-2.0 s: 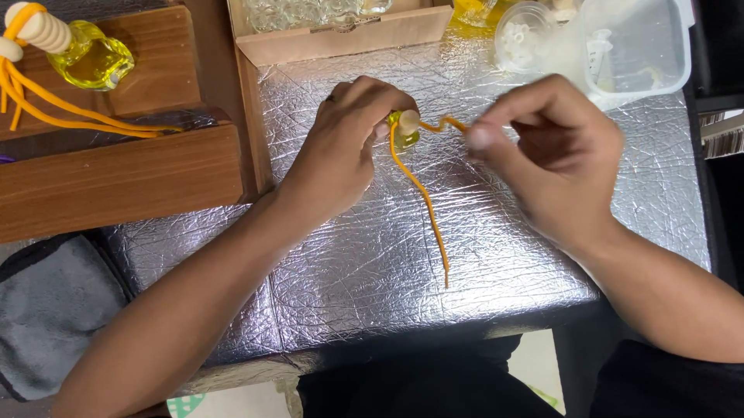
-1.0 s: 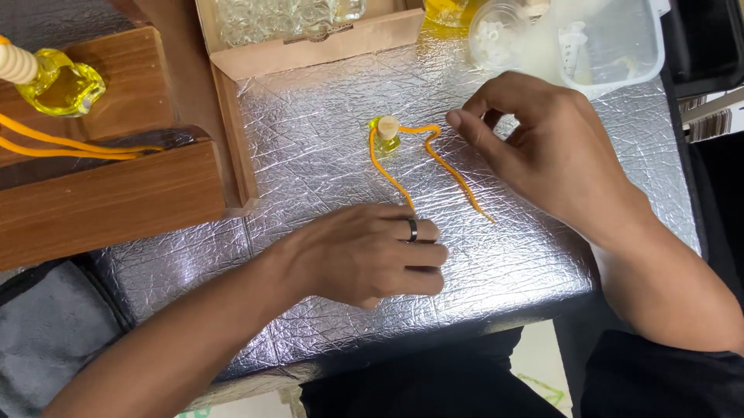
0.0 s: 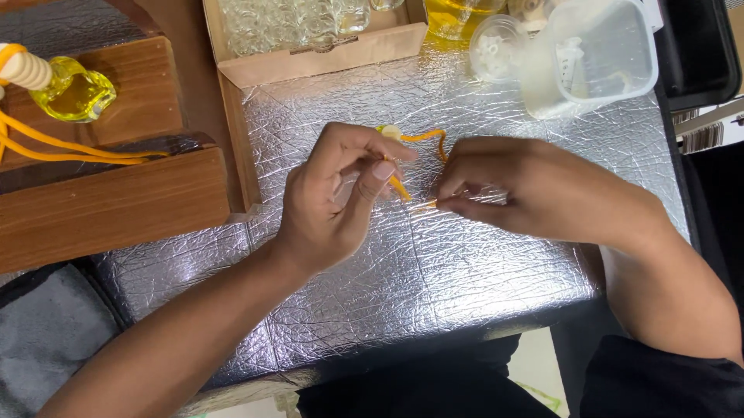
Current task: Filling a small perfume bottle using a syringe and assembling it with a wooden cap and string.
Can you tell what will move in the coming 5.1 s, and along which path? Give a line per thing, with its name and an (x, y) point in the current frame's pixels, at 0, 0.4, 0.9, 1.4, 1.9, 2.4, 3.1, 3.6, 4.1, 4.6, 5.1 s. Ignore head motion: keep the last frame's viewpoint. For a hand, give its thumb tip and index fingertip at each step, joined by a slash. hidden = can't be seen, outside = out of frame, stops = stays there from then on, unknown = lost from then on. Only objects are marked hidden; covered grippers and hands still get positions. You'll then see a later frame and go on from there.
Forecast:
orange string: (401, 186) (410, 179) (411, 179) (409, 178) (419, 161) (422, 159) (419, 159) (421, 158) (422, 158) (426, 157) (419, 163)
left hand: (385, 167)/(391, 155) (400, 177)/(398, 165) (409, 180)/(411, 162) (403, 178)/(402, 173) (412, 191)/(414, 180) (420, 196)/(422, 183) (420, 198)/(422, 180) (422, 196)/(425, 177) (421, 196)/(425, 177) (425, 197)/(425, 185) (423, 200)/(420, 193)
right hand: (445, 214)/(439, 210) (418, 183)/(425, 175) (419, 191)/(424, 178) (422, 177)/(425, 167) (427, 180)/(430, 169) (432, 177)/(430, 176) (427, 181)/(431, 173) (427, 176)/(434, 170) (428, 179)/(436, 170) (627, 18)/(631, 22) outside

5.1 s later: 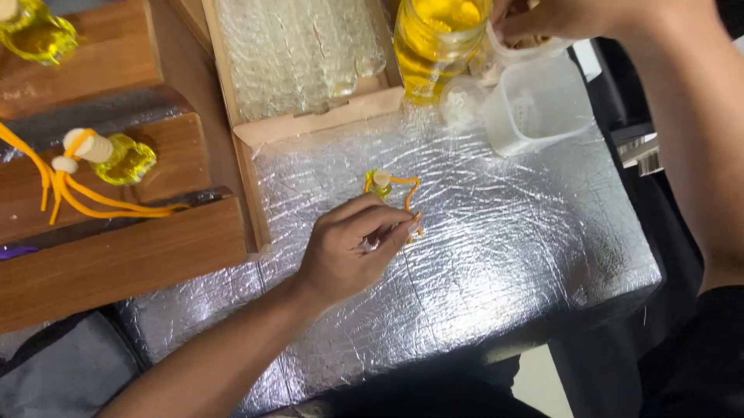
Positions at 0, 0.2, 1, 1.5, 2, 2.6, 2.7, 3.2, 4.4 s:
small wooden bead: hidden hidden hidden (423, 204) (409, 202) stops
left hand: (416, 228)/(413, 222) (412, 231)/(411, 223) (402, 220)/(404, 213) (399, 215)/(399, 211) (400, 210)/(397, 203) (399, 211)/(398, 202) (400, 212)/(398, 203) (400, 212)/(399, 201) (401, 218)/(404, 213)
right hand: (501, 30)/(495, 23) (501, 34)/(489, 33) (510, 13)/(500, 16) (444, 219)/(428, 199) (418, 217)/(409, 197) (415, 216)/(410, 190) (416, 214)/(411, 187) (415, 217)/(415, 190) (420, 210)/(408, 188)

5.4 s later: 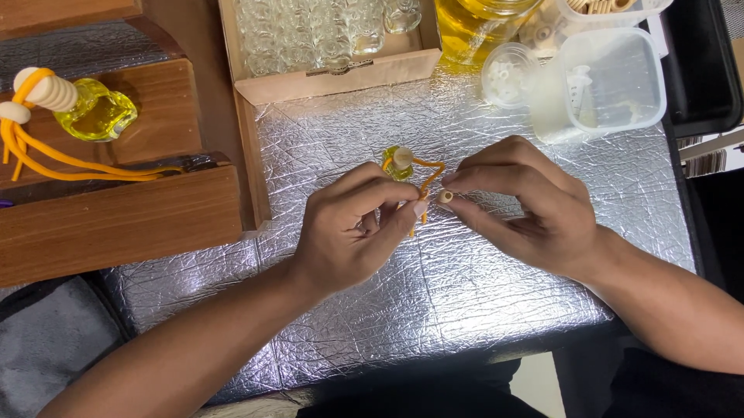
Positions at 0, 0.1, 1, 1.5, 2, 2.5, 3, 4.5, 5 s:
small yellow perfume bottle with wooden cap: (399, 163) (399, 163) (399, 163) (399, 163) (399, 163) (399, 163) (399, 163) hidden (394, 179)
orange string: (428, 183) (428, 184) (428, 183) (426, 183) (427, 182) (428, 180) (430, 179) (442, 237) (442, 235)
small wooden bead: (446, 196) (446, 196) (432, 202) (431, 202) (427, 203) (432, 208) hidden hidden (418, 187)
left hand: (418, 206)/(420, 206) (418, 207)/(421, 206) (421, 211)/(422, 212) (417, 209)/(420, 209) (420, 212)/(418, 208) (428, 215)/(421, 210) (435, 217)/(429, 204) (424, 200)/(430, 177) (403, 193)/(408, 169)
right hand: (445, 209)/(454, 179) (445, 208)/(454, 179) (443, 217)/(436, 189) (439, 216)/(435, 189) (435, 220)/(431, 193) (441, 212)/(442, 195) (442, 211)/(446, 196) (553, 259)/(543, 268) (422, 208)/(420, 208)

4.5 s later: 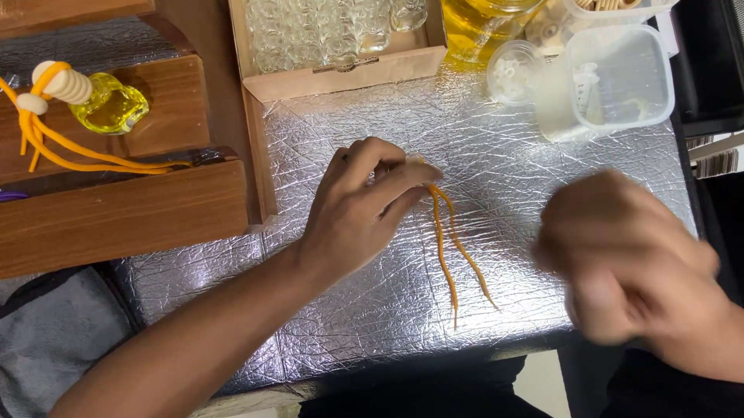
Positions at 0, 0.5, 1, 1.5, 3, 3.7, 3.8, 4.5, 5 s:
small yellow perfume bottle with wooden cap: hidden (399, 174) (395, 170) (397, 171) (412, 173) (413, 164) (416, 159) stops
orange string: (446, 232) (446, 230) (451, 226) (449, 221) (453, 235) (443, 234) (441, 232) (426, 239) (425, 238)
left hand: (429, 196)/(435, 172) (408, 189)/(413, 164) (397, 188)/(412, 171) (397, 189)/(411, 171) (385, 182)/(430, 139) (425, 193)/(403, 202) (424, 191)/(414, 192) (405, 184)/(400, 189) (408, 181)/(402, 188)
right hand: (556, 251)/(546, 261) (426, 203)/(425, 204) (446, 189)/(428, 201) (441, 189)/(420, 200) (427, 202)/(414, 199) (431, 196)/(427, 196) (433, 194)/(429, 192) (433, 188)/(431, 184) (437, 185)/(433, 181)

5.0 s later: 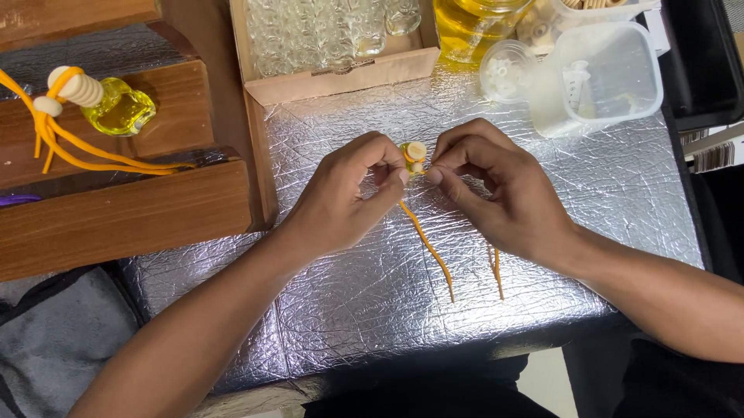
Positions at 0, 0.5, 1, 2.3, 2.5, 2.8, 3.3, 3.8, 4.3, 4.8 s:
small yellow perfume bottle with wooden cap: (413, 156) (416, 150) (413, 136) (413, 173) (421, 162) (418, 170) (412, 182) (406, 168) (409, 167) (412, 155)
orange string: (421, 232) (423, 227) (422, 231) (463, 224) (486, 236) (494, 239) (494, 243) (481, 231) (469, 225) (437, 229)
small wooden bead: (417, 167) (420, 164) (430, 165) (432, 176) (427, 181) (432, 184) (428, 180) (416, 176) (419, 174) (420, 164)
left hand: (404, 178)/(398, 185) (409, 181)/(408, 166) (411, 186)/(423, 164) (423, 187)/(431, 162) (419, 188)/(426, 171) (421, 189)/(429, 171) (425, 197)/(435, 170) (383, 182)/(419, 147) (368, 160)/(379, 159) (414, 184)/(414, 179)
right hand: (432, 180)/(428, 176) (430, 186)/(423, 178) (446, 172)/(431, 147) (445, 186)/(442, 190) (440, 187)/(436, 193) (441, 191)/(434, 195) (441, 185)/(436, 188) (437, 194)/(423, 188) (433, 194)/(416, 190) (425, 200)/(415, 189)

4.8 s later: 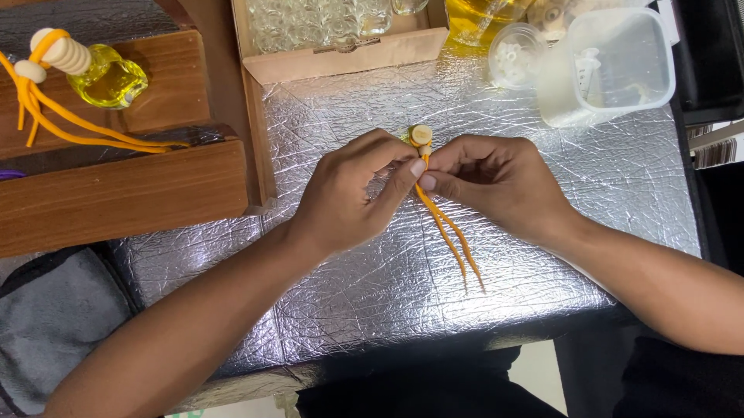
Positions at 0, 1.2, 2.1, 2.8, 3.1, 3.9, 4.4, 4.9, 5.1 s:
small yellow perfume bottle with wooden cap: (417, 139) (415, 137) (429, 131) (441, 128) (441, 127) (412, 88) (405, 74) stops
orange string: (439, 217) (435, 188) (450, 195) (361, 107) (356, 131) (333, 117) (327, 100) (318, 87) (318, 87)
small wooden bead: (425, 150) (418, 150) (434, 142) (436, 119) (433, 120) (401, 85) (391, 64) stops
left hand: (419, 170)/(418, 164) (400, 157)/(399, 147) (409, 161)/(414, 145) (347, 125)/(341, 94) (394, 179)/(413, 170) (395, 163)/(397, 100) (400, 161)/(385, 84) (393, 157)/(372, 91) (376, 140)/(364, 98)
right hand: (428, 187)/(419, 175) (441, 164)/(429, 143) (437, 156)/(439, 115) (442, 149)/(455, 116) (447, 146)/(457, 113) (443, 127)/(435, 103) (432, 144)/(421, 102) (432, 149)/(421, 102) (431, 154)/(419, 111)

